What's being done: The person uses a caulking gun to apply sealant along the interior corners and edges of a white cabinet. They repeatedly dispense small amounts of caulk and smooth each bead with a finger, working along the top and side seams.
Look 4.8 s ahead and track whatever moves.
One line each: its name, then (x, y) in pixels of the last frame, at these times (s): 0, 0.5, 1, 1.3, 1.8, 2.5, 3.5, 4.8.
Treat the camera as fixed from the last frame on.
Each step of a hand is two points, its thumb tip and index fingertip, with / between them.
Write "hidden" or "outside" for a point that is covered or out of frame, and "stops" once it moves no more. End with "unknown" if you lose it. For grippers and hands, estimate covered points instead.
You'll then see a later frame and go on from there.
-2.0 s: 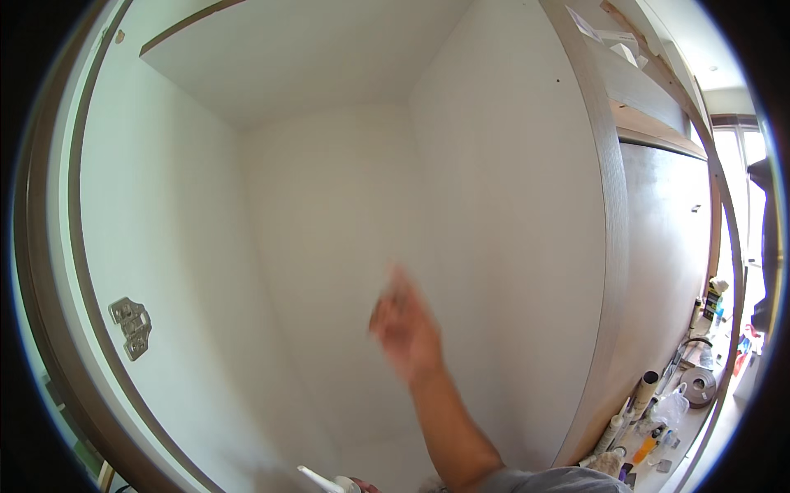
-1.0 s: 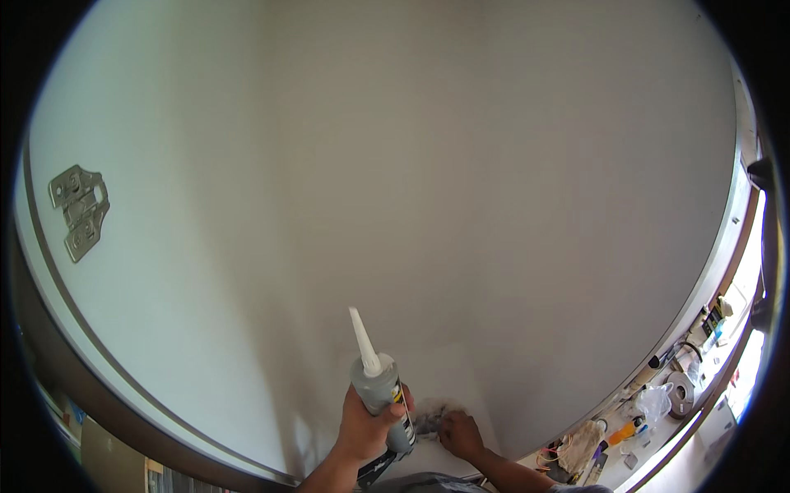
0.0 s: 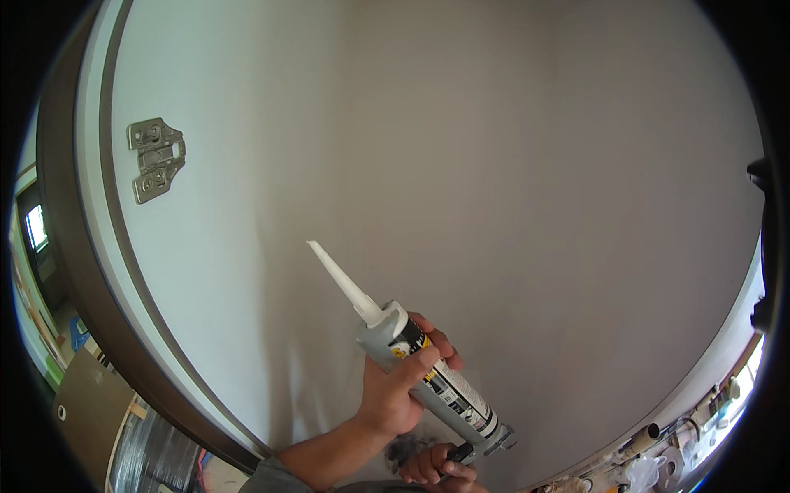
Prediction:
caulking gun with sealant cartridge: (434, 382) (428, 382) (429, 379) (425, 380) (418, 446) (393, 446) (349, 394) hidden
left hand: (426, 351)/(423, 324) (425, 356)/(417, 328) (431, 352)/(417, 329) (439, 356)/(420, 336) (459, 448)/(449, 422) (425, 439)/(411, 421) (377, 418)/(367, 416) (365, 431)/(357, 416)
right hand: (444, 458)/(435, 468) (437, 451)/(433, 466) (440, 448)/(436, 464) (422, 454)/(403, 459) (450, 419)/(464, 384) (421, 397)/(415, 366) outside outside

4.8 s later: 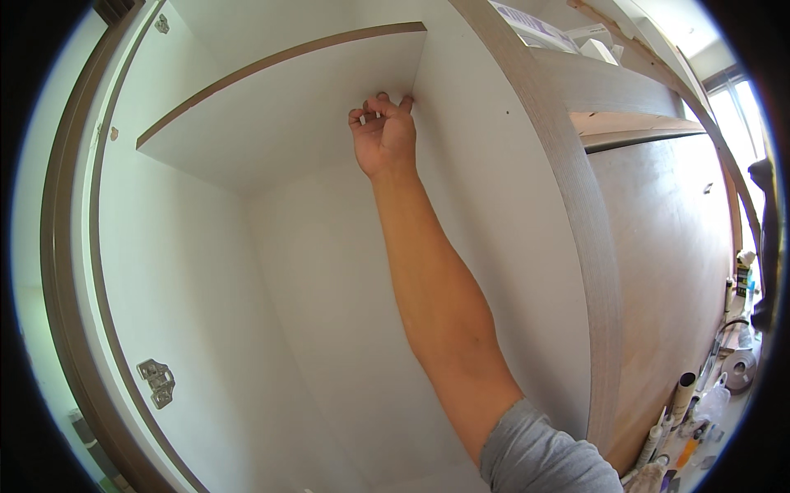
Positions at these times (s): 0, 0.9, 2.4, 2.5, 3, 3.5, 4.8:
caulking gun with sealant cartridge: hidden hidden outside outside (367, 485) (399, 481) outside
left hand: outside outside outside outside (367, 473)/(359, 455) (374, 459)/(367, 443) outside/(409, 492)
right hand: (371, 103)/(408, 97) (378, 132)/(399, 124) outside outside outside outside (393, 475)/(387, 454)

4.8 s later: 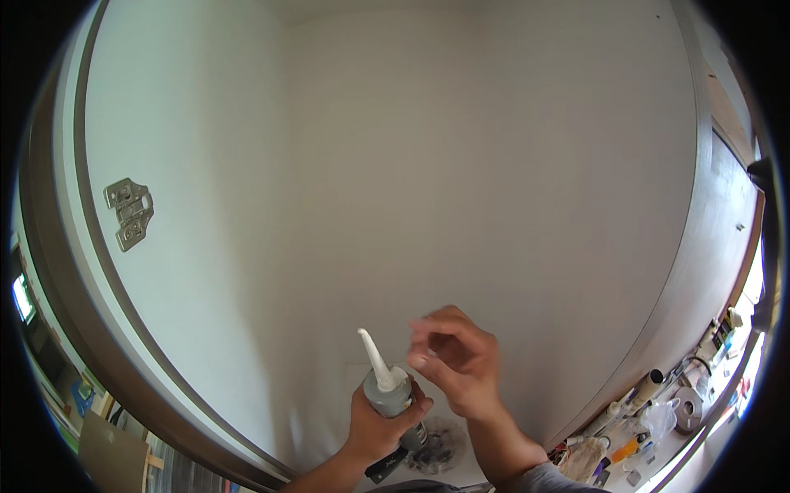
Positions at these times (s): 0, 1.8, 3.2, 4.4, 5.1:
left hand: (426, 401)/(412, 384) (372, 414)/(364, 416) (374, 427)/(365, 429) (385, 442)/(369, 437) (377, 423)/(364, 417)
right hand: (411, 362)/(412, 333) outside outside unknown

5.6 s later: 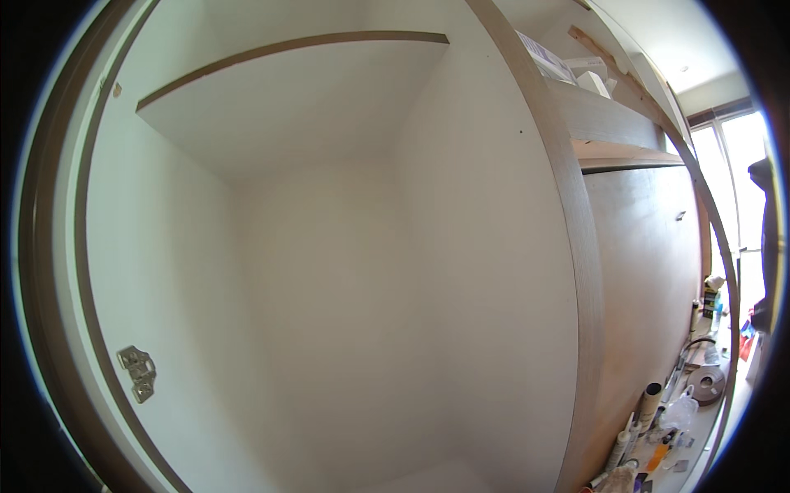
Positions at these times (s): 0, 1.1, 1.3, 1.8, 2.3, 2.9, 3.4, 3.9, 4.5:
caulking gun with sealant cartridge: hidden (388, 477) (387, 476) (395, 477) (394, 477) outside (383, 492) (356, 490) (344, 487)
left hand: outside (372, 453)/(357, 441) (373, 458)/(357, 444) (377, 460)/(357, 448) (378, 460)/(360, 452) (416, 482)/(387, 473) (412, 477)/(386, 474) outside/(376, 490) outside
right hand: outside outside outside outside outside (359, 460)/(351, 437) (358, 441)/(348, 427) (413, 166)/(410, 144) (414, 84)/(428, 73)

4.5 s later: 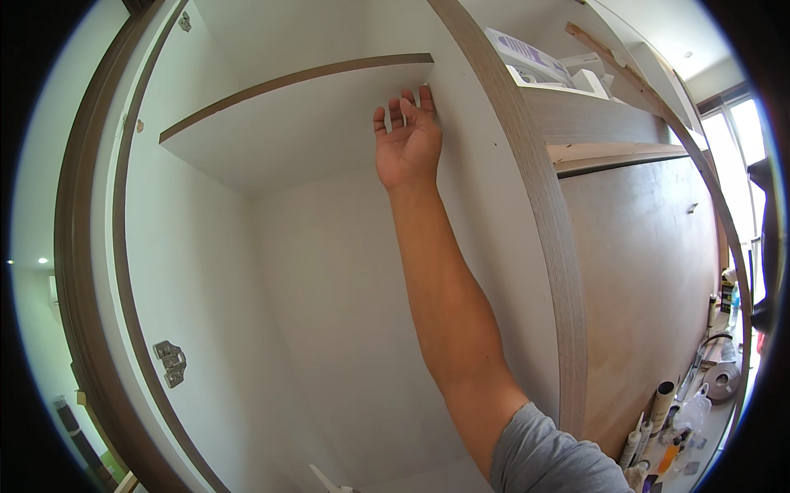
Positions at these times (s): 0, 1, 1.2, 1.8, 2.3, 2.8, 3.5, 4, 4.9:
caulking gun with sealant cartridge: (344, 491) (318, 487) (315, 487) (325, 488) hidden hidden hidden hidden outside
right hand: (407, 104)/(424, 87) (384, 76)/(426, 68) (384, 70)/(425, 62) (368, 125)/(397, 86) (392, 475)/(394, 461) outside outside outside outside

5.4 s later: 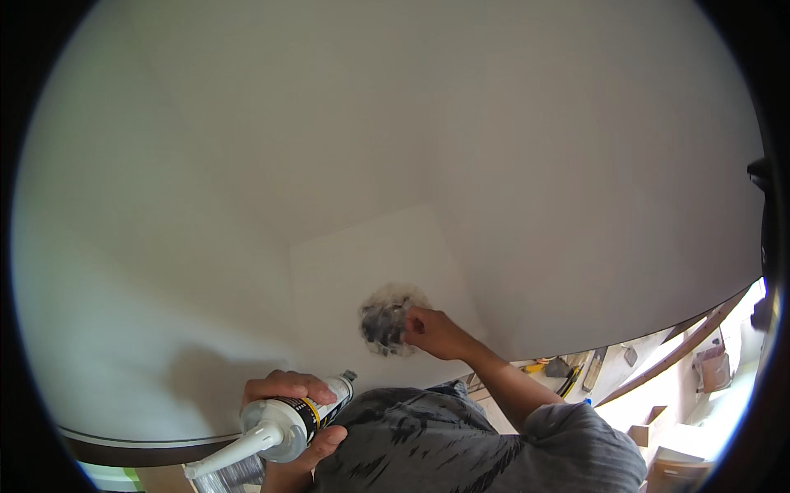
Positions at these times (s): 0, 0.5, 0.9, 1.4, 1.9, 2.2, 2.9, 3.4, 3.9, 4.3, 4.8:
caulking gun with sealant cartridge: (302, 417) (298, 419) (296, 410) (298, 406) (301, 399) (301, 395) (304, 390) (310, 386) (300, 382) (264, 464) (251, 477)
stained gray-white rag wad: (393, 319) (388, 313) (384, 313) (391, 310) (394, 306) (394, 305) (400, 302) (408, 295) stops
left hand: (346, 428)/(291, 387) (346, 433)/(295, 393) (343, 425)/(294, 385) (347, 419)/(300, 382) (351, 411)/(303, 375) (352, 408)/(303, 369) (353, 401)/(305, 365) (357, 393)/(310, 359) (334, 386)/(280, 349) (299, 471)/(224, 414) outside
right hand: (400, 337)/(407, 334) (412, 319)/(409, 310) (423, 317)/(421, 303) (405, 325)/(414, 319) (407, 328)/(410, 317) (403, 327)/(404, 312) (406, 313)/(418, 302) (420, 306)/(423, 300) (426, 298)/(434, 286) (407, 377)/(395, 376) (353, 479)/(331, 475)

